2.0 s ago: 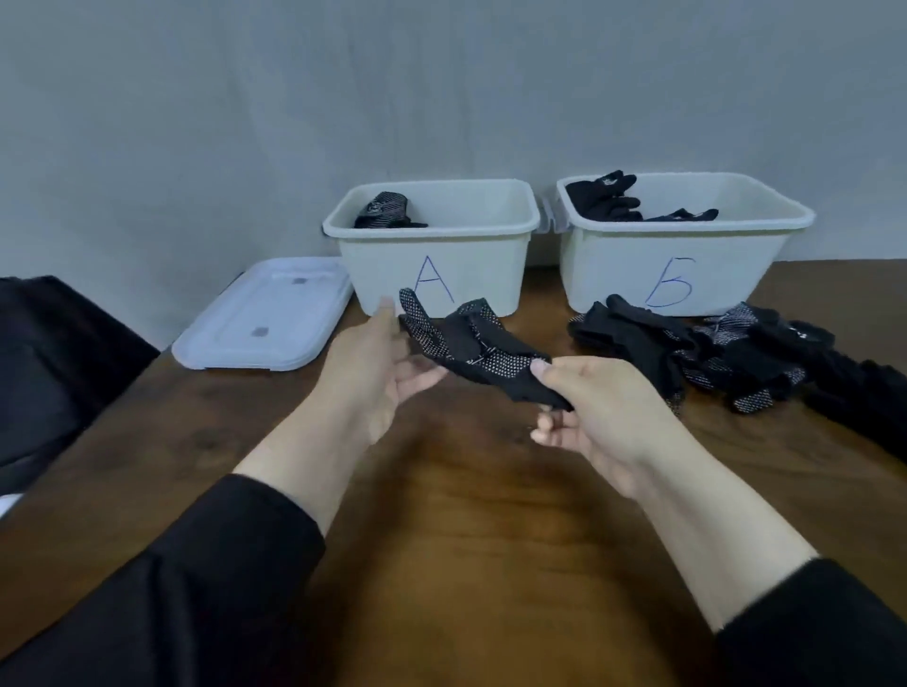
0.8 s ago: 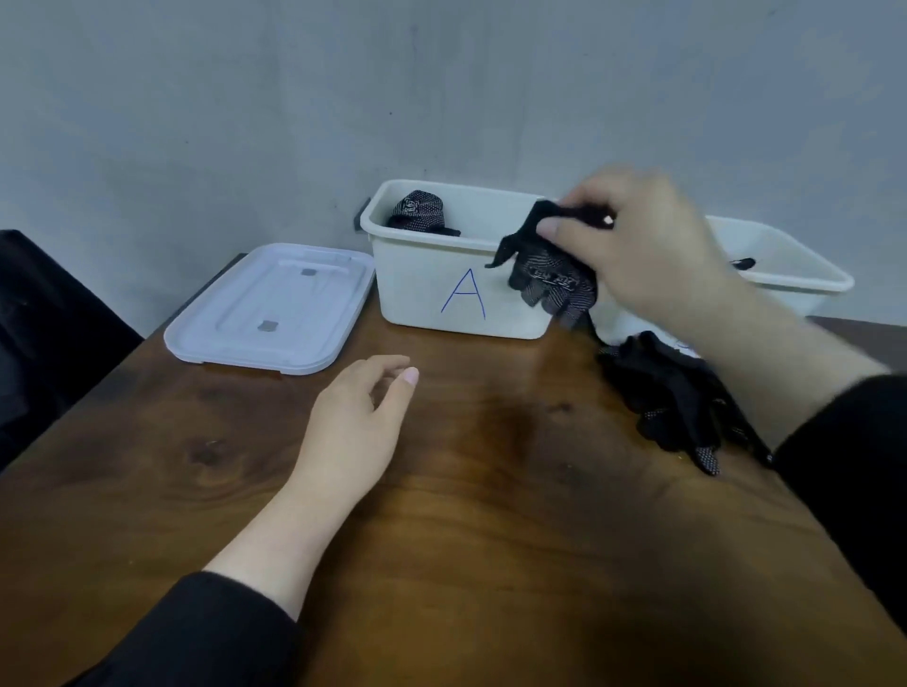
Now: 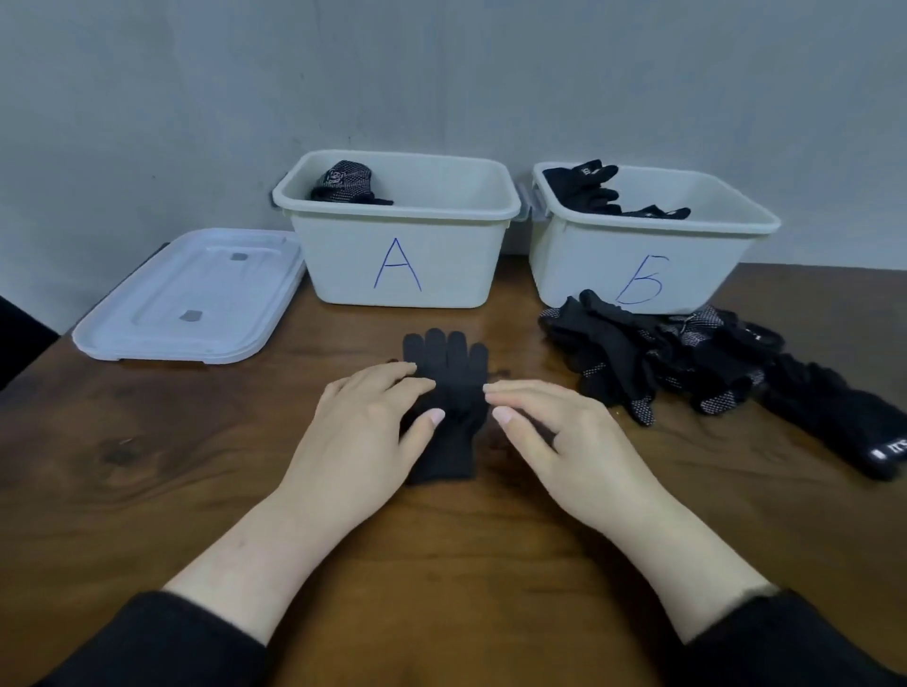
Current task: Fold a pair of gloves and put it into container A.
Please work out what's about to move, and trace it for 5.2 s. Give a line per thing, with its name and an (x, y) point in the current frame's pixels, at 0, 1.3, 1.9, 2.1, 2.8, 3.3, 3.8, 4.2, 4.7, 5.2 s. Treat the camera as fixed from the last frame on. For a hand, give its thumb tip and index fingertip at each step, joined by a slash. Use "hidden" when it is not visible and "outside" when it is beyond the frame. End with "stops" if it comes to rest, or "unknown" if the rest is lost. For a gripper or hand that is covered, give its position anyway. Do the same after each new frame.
black dotted glove: (446, 404) (442, 405) (442, 405) (442, 405) (442, 405) (442, 405) (442, 405) (442, 405) (435, 397) (378, 371)
black dotted glove: hidden (647, 344) (603, 339) (569, 339) (517, 323) (554, 374) (496, 424) (520, 378) (519, 476) (499, 464)
left hand: (435, 410)/(430, 380) (609, 373)/(587, 293) (590, 277)/(573, 303) (572, 278)/(546, 296) (509, 248)/(511, 258) (498, 204)/(525, 271) (427, 402)/(437, 386) (402, 426)/(409, 391) (430, 469)/(438, 421) (309, 354)/(321, 364)
right hand: (502, 408)/(482, 391) (689, 332)/(680, 324) (733, 316)/(708, 316) (671, 334)/(674, 316) (601, 293)/(594, 298) (594, 290)/(574, 282) (475, 514)/(476, 447) (538, 354)/(529, 355) (580, 533)/(592, 529) (520, 520)/(504, 496)

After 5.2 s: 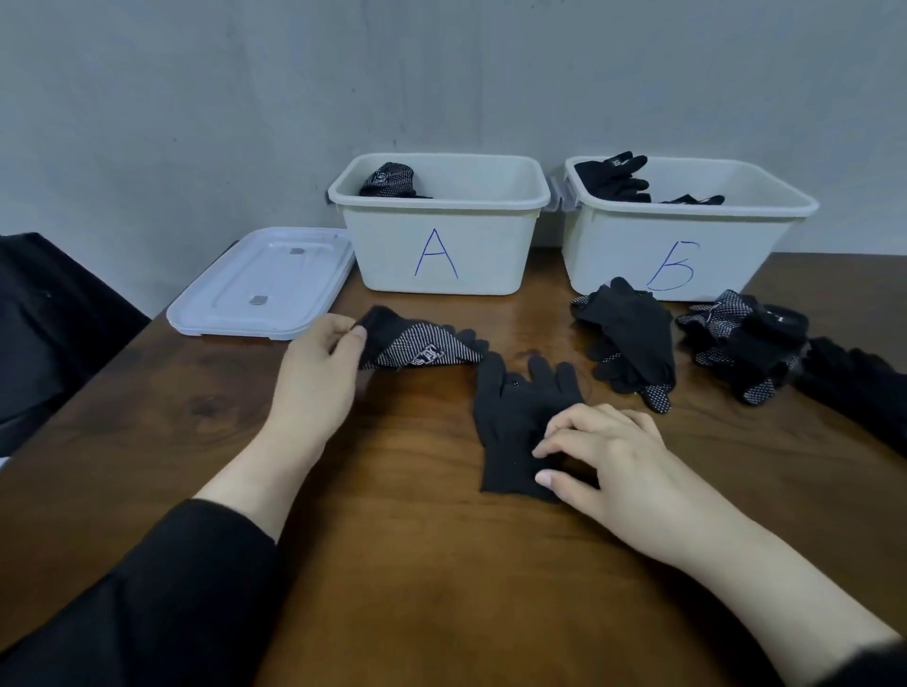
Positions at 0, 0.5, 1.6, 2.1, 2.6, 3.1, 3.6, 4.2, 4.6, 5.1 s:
black dotted glove: (415, 344) (438, 377) (413, 411) stops
black dotted glove: (632, 333) (632, 333) (633, 326) (652, 338) (677, 316) (579, 263) (488, 260) (415, 249) (390, 396) (396, 397)
black dotted glove: hidden hidden (621, 368) (636, 371) (631, 399) stops
left hand: (356, 326)/(367, 335) (394, 400)/(406, 388) (608, 395)/(592, 381) (606, 368)/(597, 348) (653, 272)/(654, 287) (565, 206)/(579, 223) (421, 181)/(494, 265) (305, 319)/(327, 337) (351, 356)/(360, 346) (363, 368)/(366, 341)
right hand: (539, 472)/(526, 457) (532, 451)/(524, 405) (650, 360)/(651, 351) (690, 317)/(682, 324) (724, 296)/(706, 306) (751, 275)/(732, 276) (452, 269)/(457, 266) (420, 188)/(414, 193) (384, 451)/(375, 431) (411, 413)/(416, 411)

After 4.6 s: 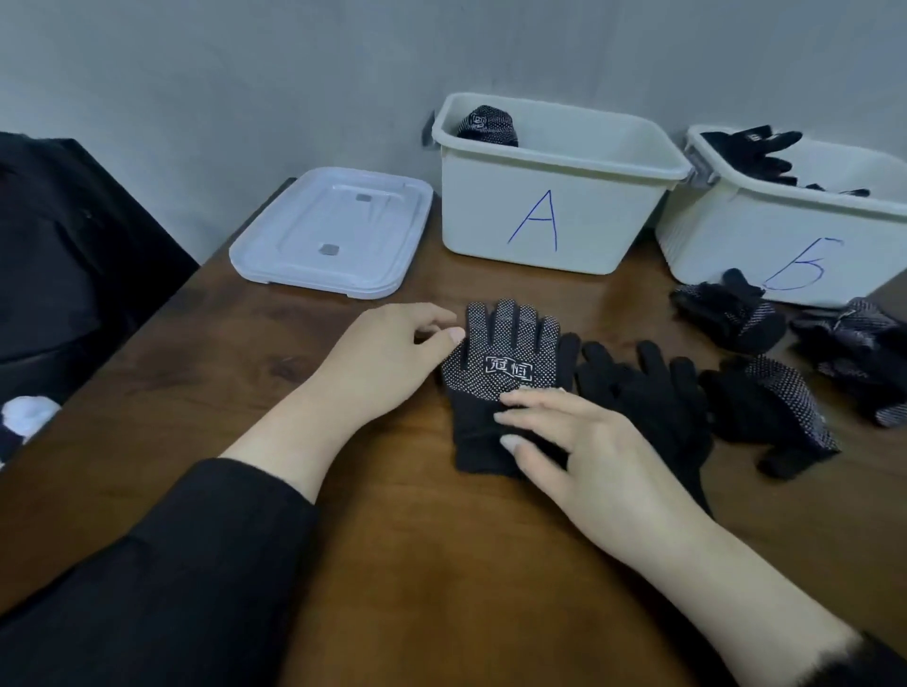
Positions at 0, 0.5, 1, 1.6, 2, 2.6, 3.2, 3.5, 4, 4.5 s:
black dotted glove: (489, 465) (489, 465) (489, 465) (537, 478) (503, 474) (512, 409) (517, 381) (510, 382) (521, 354) (517, 354)
black dotted glove: (500, 380) (511, 381) (527, 369) (538, 377) (525, 386) (524, 351) (521, 344) (513, 343) (532, 344) (523, 348)
left hand: (458, 329)/(460, 317) (465, 343)/(464, 312) (529, 464)/(518, 432) (542, 464)/(529, 455) (503, 458)/(503, 436) (495, 402)/(463, 417) (497, 355)/(504, 334) (489, 387)/(505, 355) (492, 355)/(496, 361) (496, 338)/(502, 315)
right hand: (506, 445)/(490, 419) (547, 407)/(537, 401) (563, 388)/(561, 347) (567, 385)/(557, 361) (532, 476)/(519, 447) (536, 411)/(527, 399) (530, 331)/(538, 324) (529, 428)/(503, 360) (547, 349)/(542, 350) (526, 352)/(511, 341)

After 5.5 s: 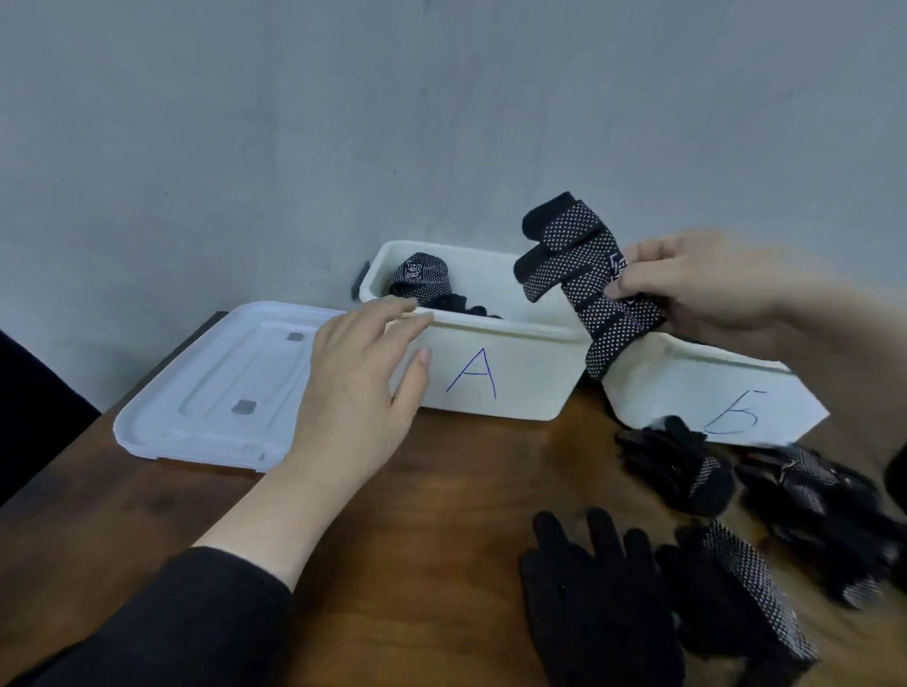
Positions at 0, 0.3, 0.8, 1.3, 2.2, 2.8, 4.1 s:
black dotted glove: (592, 280) (549, 261) (489, 299) (491, 302) hidden hidden hidden
black dotted glove: (598, 612) (598, 612) (598, 612) (598, 612) (554, 594) (550, 573) (561, 549)
black dotted glove: (585, 276) (545, 257) (489, 299) (491, 302) hidden hidden hidden
black dotted glove: (734, 598) (734, 598) (734, 598) (734, 598) (734, 598) (734, 598) (696, 574)
left hand: (418, 347)/(421, 320) (450, 306)/(447, 309) (454, 303)/(448, 310) (457, 298)/(450, 292) (554, 574)/(550, 588) (500, 522)/(502, 527) (599, 625)/(585, 578)
right hand: (604, 299)/(598, 289) (568, 279)/(569, 275) (515, 316)/(526, 302) (511, 268)/(508, 268) (638, 656)/(624, 612) (607, 686)/(602, 686) (733, 644)/(725, 595)

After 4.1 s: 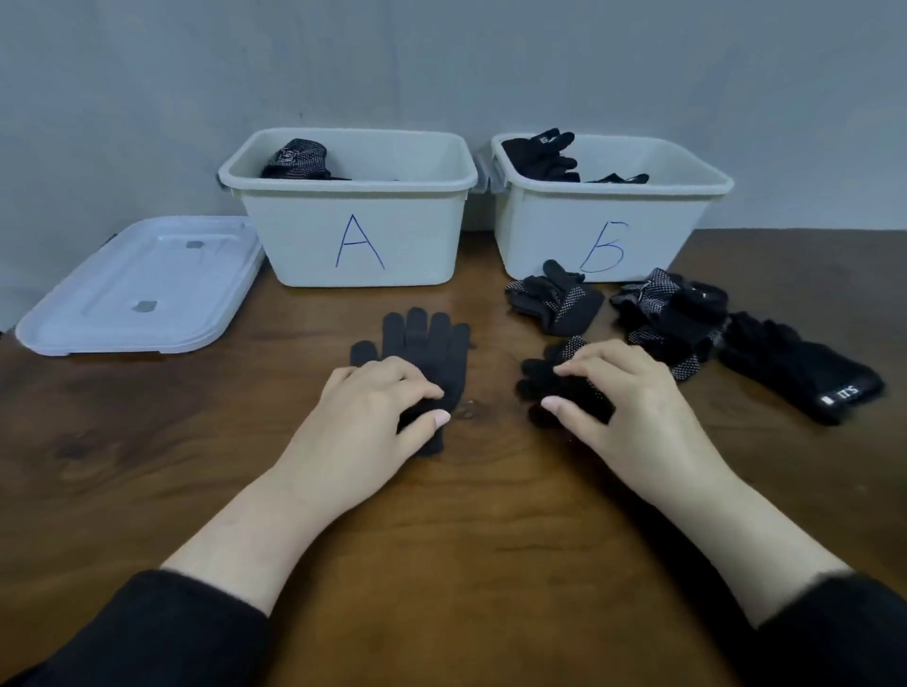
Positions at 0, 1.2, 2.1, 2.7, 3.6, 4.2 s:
black dotted glove: (422, 368) (396, 411) (396, 411) (396, 411) (398, 419) (400, 362)
black dotted glove: (558, 382) (524, 354) (445, 214) (424, 370) (421, 372) (417, 389)
left hand: (443, 410)/(444, 386) (472, 330)/(476, 299) (319, 350)/(339, 347) (362, 377)/(364, 350) (400, 438)/(411, 412) (383, 349)/(364, 371)
right hand: (547, 405)/(556, 380) (534, 293)/(528, 294) (446, 146)/(436, 159) (421, 426)/(411, 401) (440, 415)/(431, 412) (431, 348)/(442, 369)

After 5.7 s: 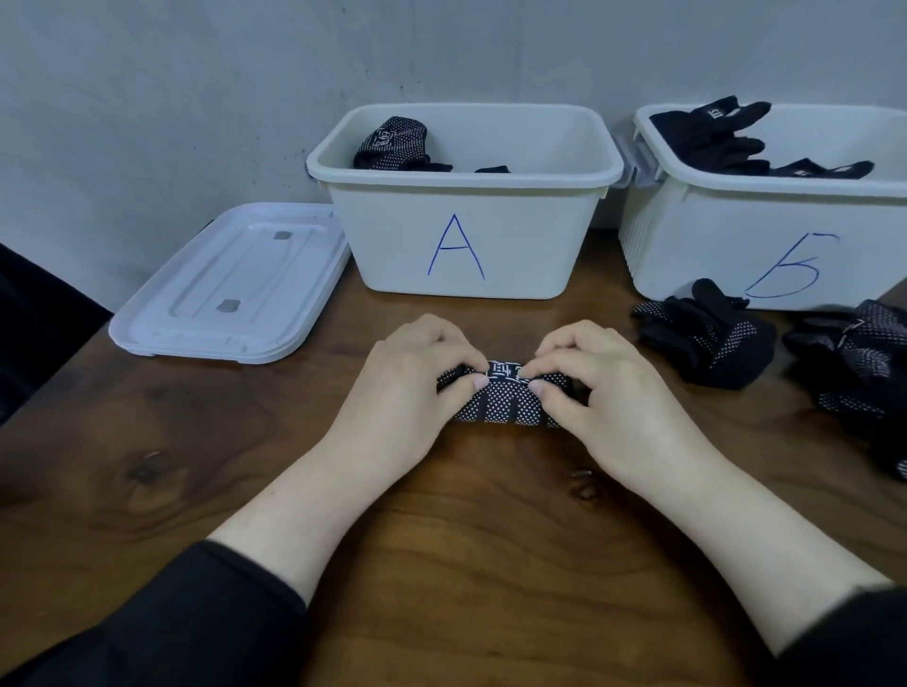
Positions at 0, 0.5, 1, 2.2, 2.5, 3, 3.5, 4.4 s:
black dotted glove: (505, 394) (491, 385) (465, 350) (468, 314) (558, 128) (517, 162) (527, 184) (576, 167)
black dotted glove: (505, 394) (492, 385) (466, 348) (471, 315) (561, 130) (518, 163) (528, 184) (576, 167)
left hand: (479, 378)/(488, 366) (478, 401)/(481, 344) (455, 338)/(486, 332) (440, 260)/(465, 247) (354, 143)/(351, 113) (430, 168)/(438, 167) (435, 174)/(439, 162) (714, 429)/(721, 388)
right hand: (536, 384)/(520, 375) (514, 409)/(504, 371) (497, 392)/(484, 338) (465, 295)/(442, 300) (561, 93)/(537, 123) (526, 142)/(528, 135) (515, 146)/(506, 148) (764, 472)/(746, 453)

